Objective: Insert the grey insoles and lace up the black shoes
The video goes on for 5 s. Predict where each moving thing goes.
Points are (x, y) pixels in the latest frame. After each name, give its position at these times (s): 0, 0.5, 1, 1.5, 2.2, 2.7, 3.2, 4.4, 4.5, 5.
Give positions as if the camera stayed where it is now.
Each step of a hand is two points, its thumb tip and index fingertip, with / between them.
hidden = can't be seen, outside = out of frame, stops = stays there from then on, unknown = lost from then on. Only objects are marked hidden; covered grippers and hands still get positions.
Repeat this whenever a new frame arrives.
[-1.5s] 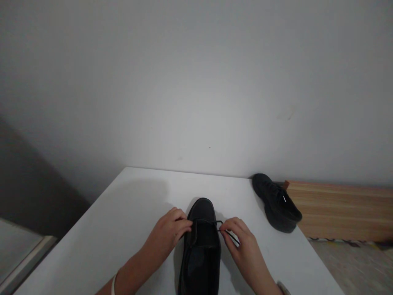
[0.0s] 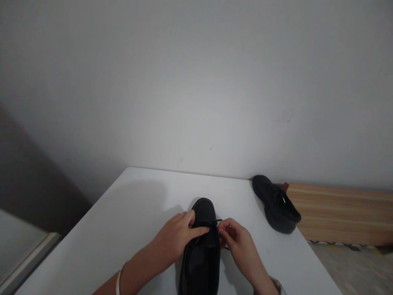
left hand: (197, 236)/(210, 233) (196, 225)/(202, 226) (198, 231)/(203, 228) (167, 178)/(166, 179) (197, 234)/(189, 247) (208, 246)/(201, 265) (203, 242)/(197, 261) (178, 197)/(182, 203) (165, 190)/(170, 186) (162, 198)/(163, 199)
right hand: (218, 228)/(218, 233) (220, 238)/(210, 231) (218, 226)/(210, 227) (319, 209)/(314, 216) (219, 238)/(225, 252) (215, 244)/(224, 267) (216, 247)/(222, 266) (248, 211)/(241, 214) (266, 208)/(259, 211) (241, 227)/(237, 224)

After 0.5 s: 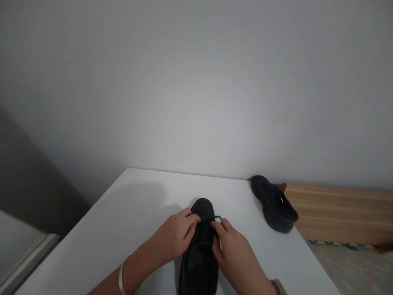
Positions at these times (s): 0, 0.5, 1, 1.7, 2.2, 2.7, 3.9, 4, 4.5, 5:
left hand: (195, 224)/(201, 226) (197, 230)/(202, 227) (166, 176)/(166, 177) (196, 233)/(188, 246) (207, 244)/(200, 263) (201, 241)/(196, 259) (177, 196)/(181, 202) (165, 189)/(169, 185) (162, 197)/(163, 199) (184, 226)/(188, 232)
right hand: (219, 237)/(209, 230) (217, 225)/(209, 226) (312, 205)/(307, 211) (217, 237)/(224, 251) (214, 243)/(223, 265) (215, 245)/(221, 264) (246, 209)/(239, 212) (263, 207)/(256, 210) (240, 225)/(236, 223) (224, 235)/(221, 242)

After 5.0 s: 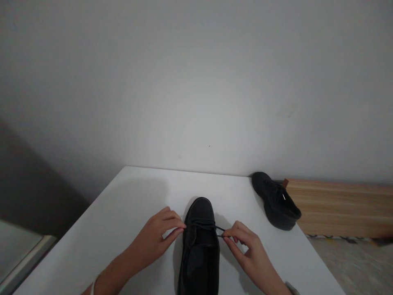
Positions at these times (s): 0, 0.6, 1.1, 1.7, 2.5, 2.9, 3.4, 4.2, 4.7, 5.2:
black shoelace: (203, 226) (203, 226) (205, 226) (206, 227) (206, 232) (206, 232) (205, 232) (211, 244) (210, 234) (205, 234)
left hand: (182, 227)/(187, 232) (187, 229)/(194, 231) (196, 243)/(200, 230) (192, 238)/(200, 237) (191, 229)/(188, 233) (197, 245)/(192, 258) (206, 257)/(200, 273) (219, 264)/(209, 275) (203, 247)/(207, 244) (175, 217)/(176, 220)
right hand: (224, 235)/(221, 242) (222, 235)/(214, 232) (218, 244)/(211, 230) (217, 237)/(209, 239) (230, 233)/(231, 233) (222, 244)/(225, 261) (218, 260)/(224, 276) (215, 250)/(215, 268) (220, 237)/(218, 237) (246, 231)/(241, 232)

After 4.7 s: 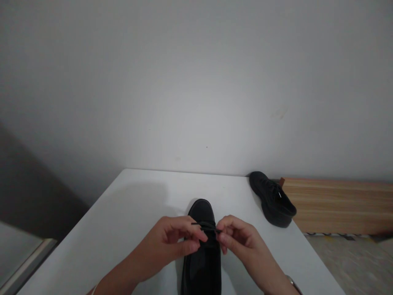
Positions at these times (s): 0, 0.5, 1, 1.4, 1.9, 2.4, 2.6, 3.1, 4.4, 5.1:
black shoelace: (208, 230) (203, 232) (205, 233) (205, 233) (205, 232) (207, 233) (208, 232) (209, 232) (208, 231) (210, 238)
left hand: (201, 242)/(204, 240) (174, 216)/(175, 219) (185, 241)/(190, 243) (188, 241)/(195, 243) (189, 241)/(195, 246) (193, 247)/(202, 245) (194, 245)/(201, 249) (197, 225)/(203, 233) (214, 230)/(214, 240) (206, 242)/(211, 246)
right hand: (217, 233)/(215, 234) (243, 228)/(238, 229) (227, 235)/(227, 240) (226, 236)/(226, 242) (226, 237)/(226, 244) (221, 241)/(218, 241) (220, 253)/(211, 240) (231, 227)/(224, 231) (211, 236)/(207, 230) (221, 247)/(213, 241)

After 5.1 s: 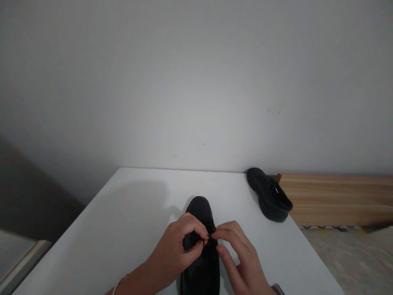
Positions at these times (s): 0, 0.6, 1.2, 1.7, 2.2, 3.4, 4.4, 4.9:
black leather shoe: (200, 246) (200, 246) (200, 246) (200, 246) (200, 246) (200, 246) (202, 242) (247, 200)
black shoelace: (208, 234) (205, 230) (208, 227) (206, 228) (209, 231) (206, 228) (204, 231) (246, 187)
left hand: (203, 238)/(208, 242) (196, 232)/(198, 236) (210, 226)/(209, 220) (212, 229)/(213, 236) (206, 236)/(208, 236) (206, 239)/(211, 241) (170, 244)/(170, 236) (141, 266)/(142, 246)
right hand: (218, 244)/(210, 238) (217, 227)/(219, 234) (219, 230)/(218, 235) (210, 232)/(209, 228) (219, 241)/(212, 244) (217, 232)/(214, 236) (215, 248)/(212, 228) (261, 194)/(258, 186)

